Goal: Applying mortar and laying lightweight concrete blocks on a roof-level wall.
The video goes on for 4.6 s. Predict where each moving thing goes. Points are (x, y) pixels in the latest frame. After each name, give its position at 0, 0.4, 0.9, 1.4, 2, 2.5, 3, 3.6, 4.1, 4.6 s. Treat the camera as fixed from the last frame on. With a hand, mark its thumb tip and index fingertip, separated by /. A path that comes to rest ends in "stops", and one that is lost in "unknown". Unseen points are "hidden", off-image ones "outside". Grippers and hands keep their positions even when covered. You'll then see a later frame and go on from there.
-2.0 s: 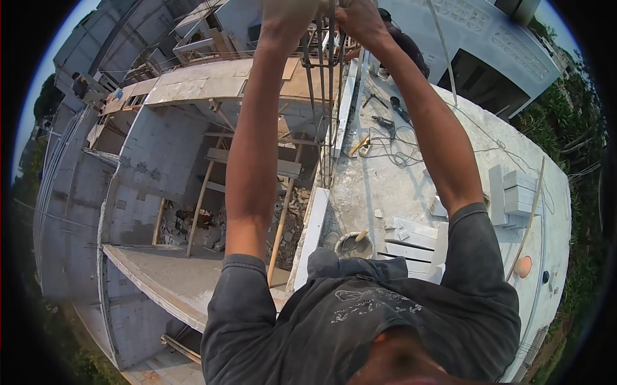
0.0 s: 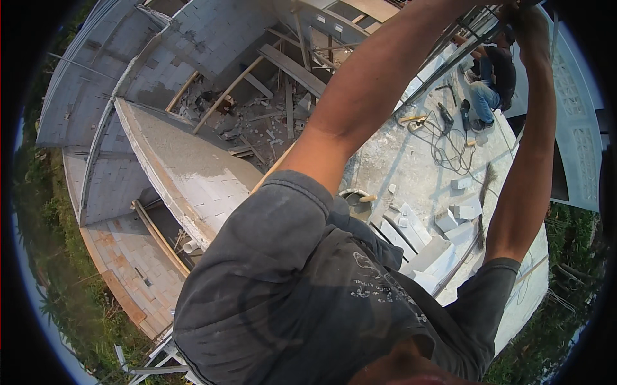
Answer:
right hand: outside/(515, 2) outside outside outside outside outside outside outside outside outside

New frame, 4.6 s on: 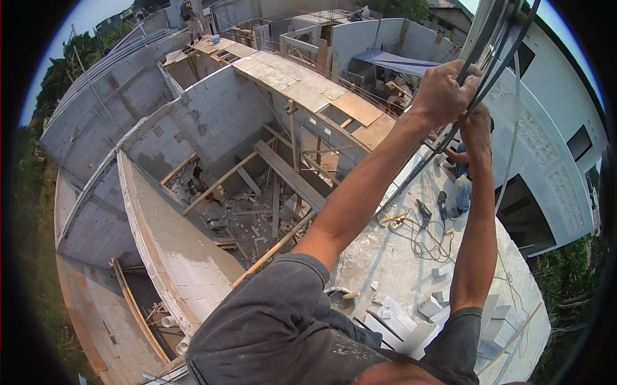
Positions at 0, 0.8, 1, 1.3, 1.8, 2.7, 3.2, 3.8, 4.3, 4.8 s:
left hand: (478, 85)/(476, 81) (482, 77)/(478, 73) (484, 80)/(479, 75) (483, 79)/(481, 76) (486, 87)/(477, 80) (423, 71)/(432, 62) (447, 79)/(448, 75) (441, 80)/(440, 76) (447, 82)/(441, 82) (446, 78)/(439, 78)
right hand: (458, 100)/(456, 104) (462, 95)/(462, 102) (464, 99)/(464, 106) (465, 100)/(465, 105) (465, 99)/(464, 107) (439, 84)/(448, 87) (456, 87)/(461, 86) (450, 87)/(453, 86) stops

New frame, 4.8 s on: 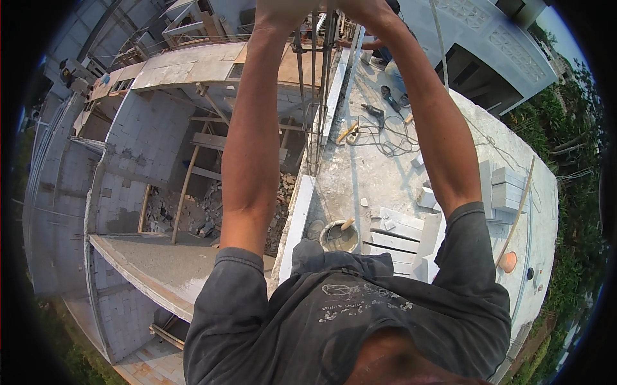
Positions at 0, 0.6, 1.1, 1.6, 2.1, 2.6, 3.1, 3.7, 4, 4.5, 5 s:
left hand: outside outside outside (260, 67)/(239, 59) (296, 105)/(271, 89) (256, 5)/outside (302, 262)/(289, 259) (309, 275)/(306, 267) (310, 272)/(300, 259) (276, 301)/(267, 292) (328, 310)/(321, 295)
right hand: outside (389, 96)/(394, 82) (390, 198)/(394, 189) (377, 258)/(379, 251) (379, 263)/(381, 255) (395, 191)/(399, 179) (389, 293)/(391, 285) (391, 258)/(397, 248) (368, 295)/(366, 294) (367, 304)/(370, 295) (371, 332)/(373, 332)

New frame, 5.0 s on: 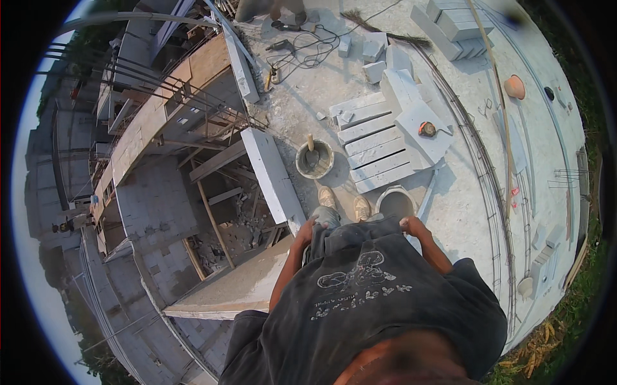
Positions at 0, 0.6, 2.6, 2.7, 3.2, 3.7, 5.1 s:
left hand: (326, 226)/(317, 216) (291, 205)/(290, 198) (463, 239)/(466, 227) (478, 249)/(481, 238) (490, 266)/(492, 257) (493, 327)/(495, 323) outside/(436, 380)
right hand: (398, 229)/(401, 227) (372, 236)/(378, 234) (435, 283)/(437, 284) (443, 295)/(442, 293) (441, 326)/(439, 326) (436, 328)/(431, 327) outside

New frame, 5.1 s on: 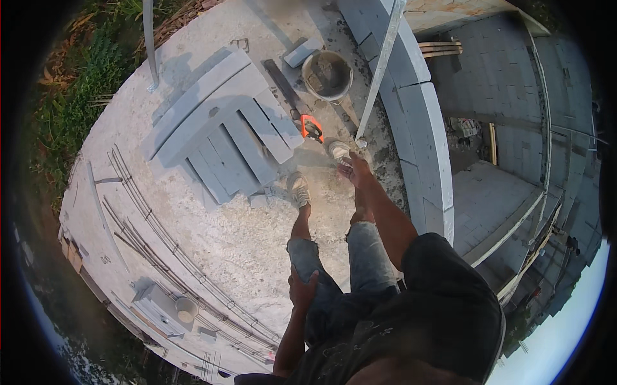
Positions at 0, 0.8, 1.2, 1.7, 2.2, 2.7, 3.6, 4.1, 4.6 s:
bucket of mortar with wire handle: (327, 75) (331, 83) (313, 155) (295, 324) (334, 348) (363, 329) (353, 367) (352, 380) outside
left hand: (320, 272)/(294, 263) (365, 258)/(342, 260) (336, 272)/(335, 250) (320, 338)/(310, 326) (334, 350)/(339, 347) (376, 333)/(373, 328) (366, 369)/(362, 366) (359, 381)/(356, 380) outside
right hand: (353, 150)/(350, 151) (348, 70)/(346, 76) (300, 143)/(309, 142) (292, 337)/(293, 328) (280, 367)/(277, 359) (262, 373)/(257, 366) outside outside outside

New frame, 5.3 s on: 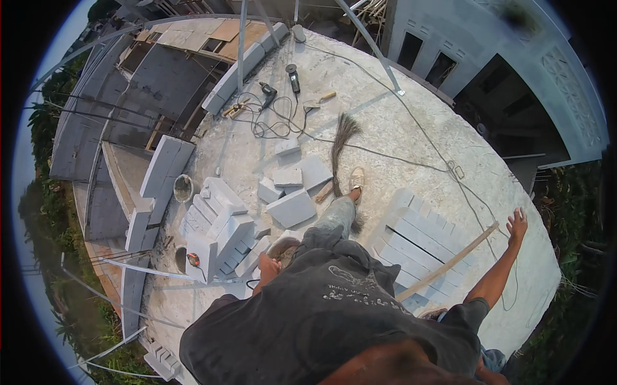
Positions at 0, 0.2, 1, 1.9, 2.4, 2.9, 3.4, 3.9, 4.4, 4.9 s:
bucket of mortar with wire handle: (284, 253) (289, 215) (349, 164) (318, 168) (188, 146) (178, 131) (209, 131) (216, 131) stops
power strip with black cords: (236, 111) (236, 111) (236, 111) (236, 111) (236, 111) (236, 111) (236, 111) (247, 106) (278, 104) (347, 134)
electric drill: (268, 92) (268, 92) (268, 92) (268, 92) (268, 92) (268, 92) (268, 92) (268, 92) (268, 92) (284, 91)
left hand: (263, 250)/(265, 255) (263, 223)/(269, 227) (334, 174)/(343, 173) (298, 194)/(308, 189) (173, 159)/(180, 158) (164, 137)/(165, 142) (198, 132)/(200, 137) (198, 137)/(202, 140) (196, 136)/(199, 140) (197, 131)/(199, 135)
right hand: (517, 207)/(520, 207) (522, 190)/(522, 193) (420, 26)/(419, 24) (285, 43)/(284, 41) (242, 50)/(243, 49) (291, 75)/(296, 72) (270, 111)/(272, 106) (260, 113)/(262, 110) (304, 108)/(307, 109) (384, 143)/(390, 147)

